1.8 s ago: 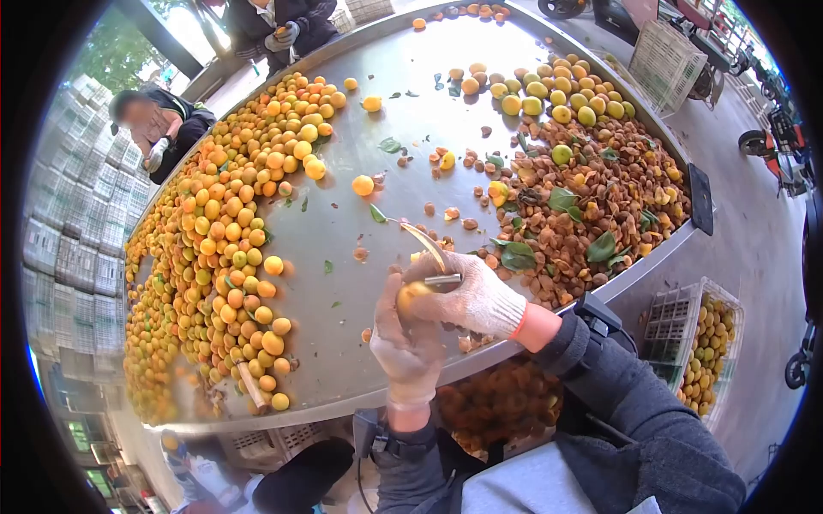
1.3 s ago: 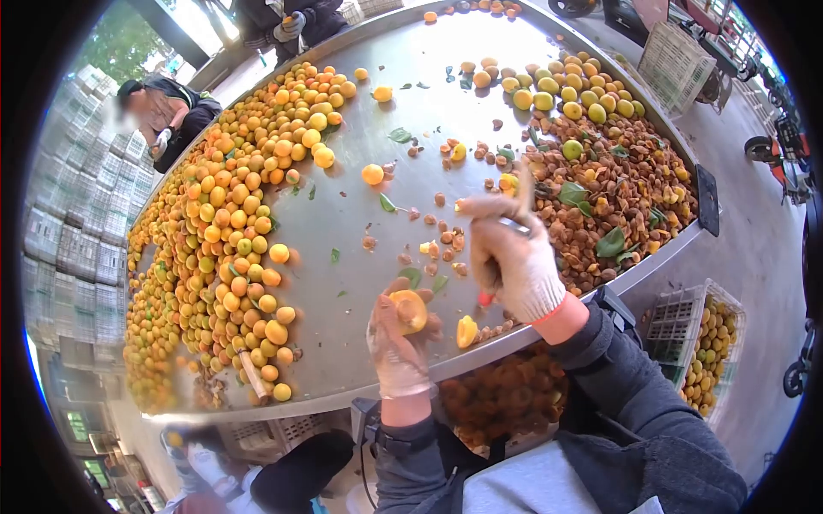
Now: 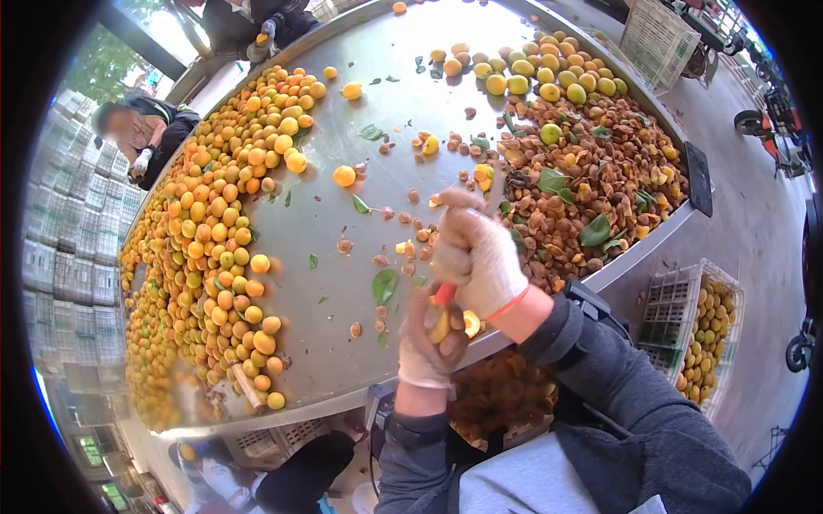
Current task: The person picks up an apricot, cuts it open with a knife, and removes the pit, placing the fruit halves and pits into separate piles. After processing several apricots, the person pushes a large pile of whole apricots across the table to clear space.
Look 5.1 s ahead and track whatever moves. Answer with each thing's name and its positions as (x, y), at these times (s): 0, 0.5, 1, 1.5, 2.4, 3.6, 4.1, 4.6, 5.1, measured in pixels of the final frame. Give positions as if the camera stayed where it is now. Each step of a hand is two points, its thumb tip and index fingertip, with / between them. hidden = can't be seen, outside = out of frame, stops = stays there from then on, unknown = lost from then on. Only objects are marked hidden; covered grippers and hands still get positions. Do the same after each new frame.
curved knife with red handle: (453, 272) (399, 305) (432, 302) (442, 258) (452, 224) (414, 317) (411, 315) (423, 316) (408, 324)
apricot: (440, 325) (407, 318) (380, 311) (416, 325) hidden hidden hidden hidden hidden
apricot: (271, 325) (271, 325) (271, 325) (271, 325) (291, 310) (381, 311) (391, 317) (391, 311) (388, 325)
left hand: (416, 302)/(436, 287) (380, 291)/(385, 271) (348, 301)/(364, 287) (414, 309)/(418, 290) (301, 318)/(286, 299) (395, 311)/(383, 286) (421, 320)/(393, 291) (414, 312)/(390, 286) (414, 330)/(394, 293)
right hand: (451, 219)/(445, 200) (408, 309)/(401, 298) (449, 325)/(460, 300) (421, 294)/(410, 283) (430, 260)/(421, 252) (418, 323)/(409, 318) (416, 344)/(417, 342) (419, 319)/(418, 316) (416, 351)/(408, 348)

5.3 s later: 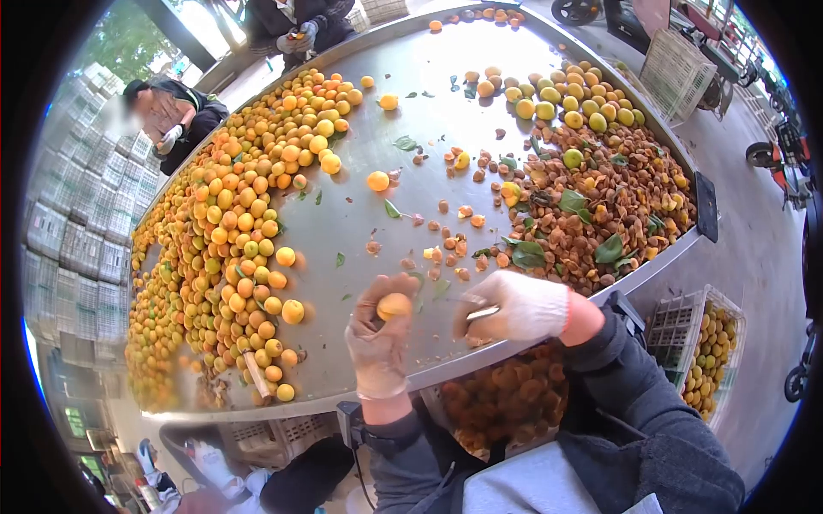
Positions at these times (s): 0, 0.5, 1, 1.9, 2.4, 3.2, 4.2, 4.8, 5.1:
curved knife with red handle: (471, 310) (459, 273) (456, 270) (545, 247) (491, 300) (530, 225) (440, 304) (419, 314) (446, 295)
apricot: (393, 307) (436, 294) (416, 310) (466, 298) (464, 303) (461, 310) hidden hidden (423, 300)
left hand: (411, 311)/(385, 274) (447, 306)/(432, 280) (411, 314)/(404, 286) (452, 297)/(453, 285) (439, 295)/(446, 281) (439, 290)/(451, 287) (409, 293)/(407, 275) (410, 293)/(417, 277) (405, 293)/(416, 277)
right hand: (473, 332)/(461, 334) (446, 300)/(441, 278) (435, 308)/(429, 299) (489, 245)/(481, 231) (461, 285)/(446, 281) (487, 228)/(486, 217) (433, 310)/(429, 297) (445, 312)/(426, 299) (441, 300)/(425, 283)

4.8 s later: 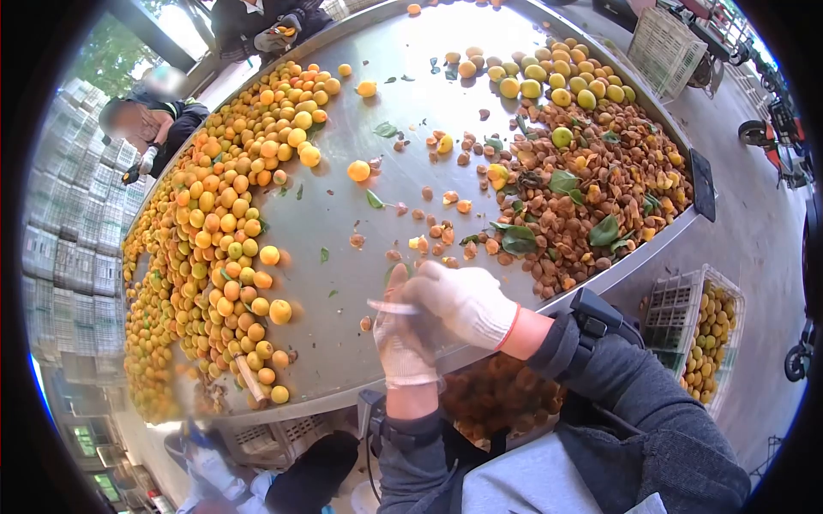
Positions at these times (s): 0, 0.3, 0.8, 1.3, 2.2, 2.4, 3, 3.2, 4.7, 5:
curved knife with red handle: (405, 310) (432, 289) (463, 233) (429, 269) (430, 302) (414, 300) (444, 271) (476, 221) (470, 234) (429, 261)
apricot: hidden (407, 296) (507, 377) hidden hidden hidden hidden hidden hidden hidden
apricot: (279, 311) (279, 311) (279, 311) (312, 293) (399, 291) (403, 296) (428, 286) (396, 297) (393, 288) (406, 291)
left hand: (395, 288)/(402, 269) (389, 288)/(401, 270) (411, 343)/(412, 314) (318, 295)/(305, 289) (427, 291)/(383, 270) (423, 301)/(385, 274) (438, 301)/(408, 264) (383, 295)/(386, 264) (399, 295)/(380, 266) (389, 290)/(399, 263)
right hand: (433, 306)/(411, 294) (427, 295)/(408, 277) (442, 257)/(436, 248) (417, 305)/(409, 304) (432, 312)/(425, 311) (423, 337)/(419, 338) (431, 296)/(424, 260) (453, 265)/(435, 262) (444, 241)/(441, 238) (416, 281)/(405, 263)

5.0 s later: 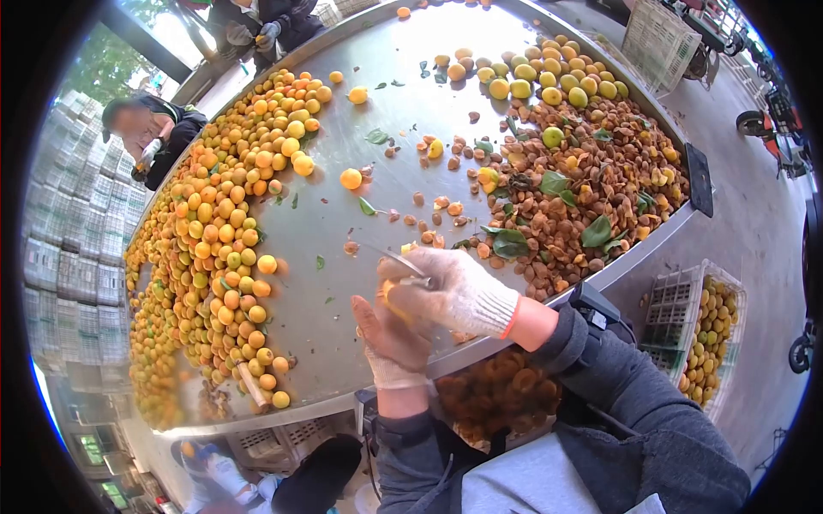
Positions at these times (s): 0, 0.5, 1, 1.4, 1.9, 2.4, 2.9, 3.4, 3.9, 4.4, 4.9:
curved knife with red handle: (414, 270) (493, 193) (478, 202) (415, 249) (408, 286) (412, 287) (411, 294) (429, 268) (437, 218) (433, 253) (549, 208)
apricot: (266, 263) (266, 263) (272, 260) (325, 269) (373, 270) (384, 276) (380, 278) (358, 278) (410, 292) (424, 324) (446, 302)
left hand: (379, 297)/(388, 270) (371, 335)/(376, 307) (277, 266)/(272, 254) (307, 280)/(320, 252) (364, 286)/(365, 250) (391, 287)/(371, 253) (412, 285)/(376, 254) (373, 284)/(357, 259) (410, 287)/(391, 265) (395, 293)/(436, 284) (439, 292)/(457, 299)
right hand: (401, 290)/(391, 272) (463, 210)/(451, 206) (452, 226)/(445, 218) (411, 284)/(403, 281) (409, 305)/(394, 287) (412, 298)/(398, 290) (410, 302)/(402, 294) (436, 292)/(424, 289) (425, 265)/(416, 263) (420, 293)/(411, 289) (490, 209)/(484, 191)

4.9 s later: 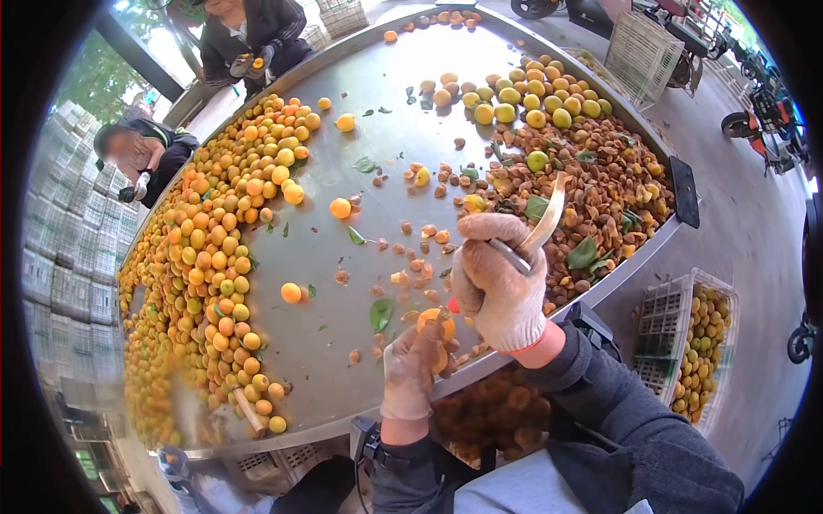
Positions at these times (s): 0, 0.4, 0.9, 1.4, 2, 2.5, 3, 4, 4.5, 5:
curved knife with red handle: (530, 242) (512, 218) (464, 239) (443, 247) (418, 252) (390, 313) (398, 323) (403, 270) (447, 221) (477, 216)
apricot: (435, 332) (441, 327) (400, 309) (420, 375) hidden hidden hidden hidden hidden hidden
apricot: (291, 293) (291, 293) (291, 293) (291, 293) (316, 289) (350, 311) (371, 314) (397, 297) (383, 308) (393, 316)
left hand: (428, 322)/(446, 327) (439, 321)/(448, 317) (409, 315)/(401, 302) (422, 373)/(413, 341) (325, 297)/(310, 282) (347, 324)/(335, 289) (383, 323)/(360, 290) (408, 310)/(388, 279) (363, 308)/(379, 283) (377, 307)/(396, 300)
right hand: (473, 245)/(467, 228) (460, 240)/(454, 229) (440, 239)/(432, 235) (431, 258)/(428, 246) (409, 277)/(404, 268) (390, 332)/(383, 324) (397, 332)/(390, 327) (388, 307)/(392, 279) (415, 240)/(401, 232) (434, 224)/(423, 213)

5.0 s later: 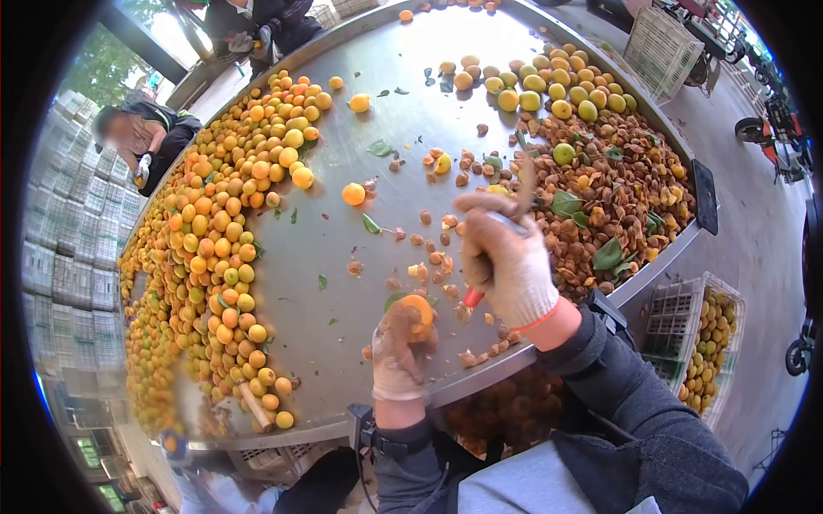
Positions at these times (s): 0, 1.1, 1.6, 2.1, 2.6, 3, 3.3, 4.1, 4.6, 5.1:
curved knife with red handle: (517, 216) (530, 204) (539, 183) (527, 180) (429, 277) (422, 315) (420, 322) (428, 321) (434, 306) (441, 256)
apricot: (414, 315) (399, 309) (536, 376) hidden hidden hidden hidden hidden hidden hidden
apricot: (354, 194) (354, 194) (354, 194) (356, 202) (380, 285) (381, 305) (377, 308) (398, 309) (359, 312) (415, 319)
left hand: (397, 307)/(417, 298) (405, 308)/(386, 292) (486, 403)/(476, 351) (361, 210)/(359, 191) (369, 295)/(374, 265) (364, 313)/(378, 285) (361, 317)/(374, 289) (417, 313)/(387, 285) (382, 316)/(360, 288) (401, 324)/(395, 299)
right hand: (469, 223)/(456, 209) (486, 205)/(481, 188) (497, 187)/(489, 173) (491, 186)/(481, 177) (426, 303)/(414, 292) (423, 328)/(410, 319) (421, 332)/(414, 330) (424, 318)/(415, 312) (440, 333)/(427, 328) (427, 313)/(422, 303)

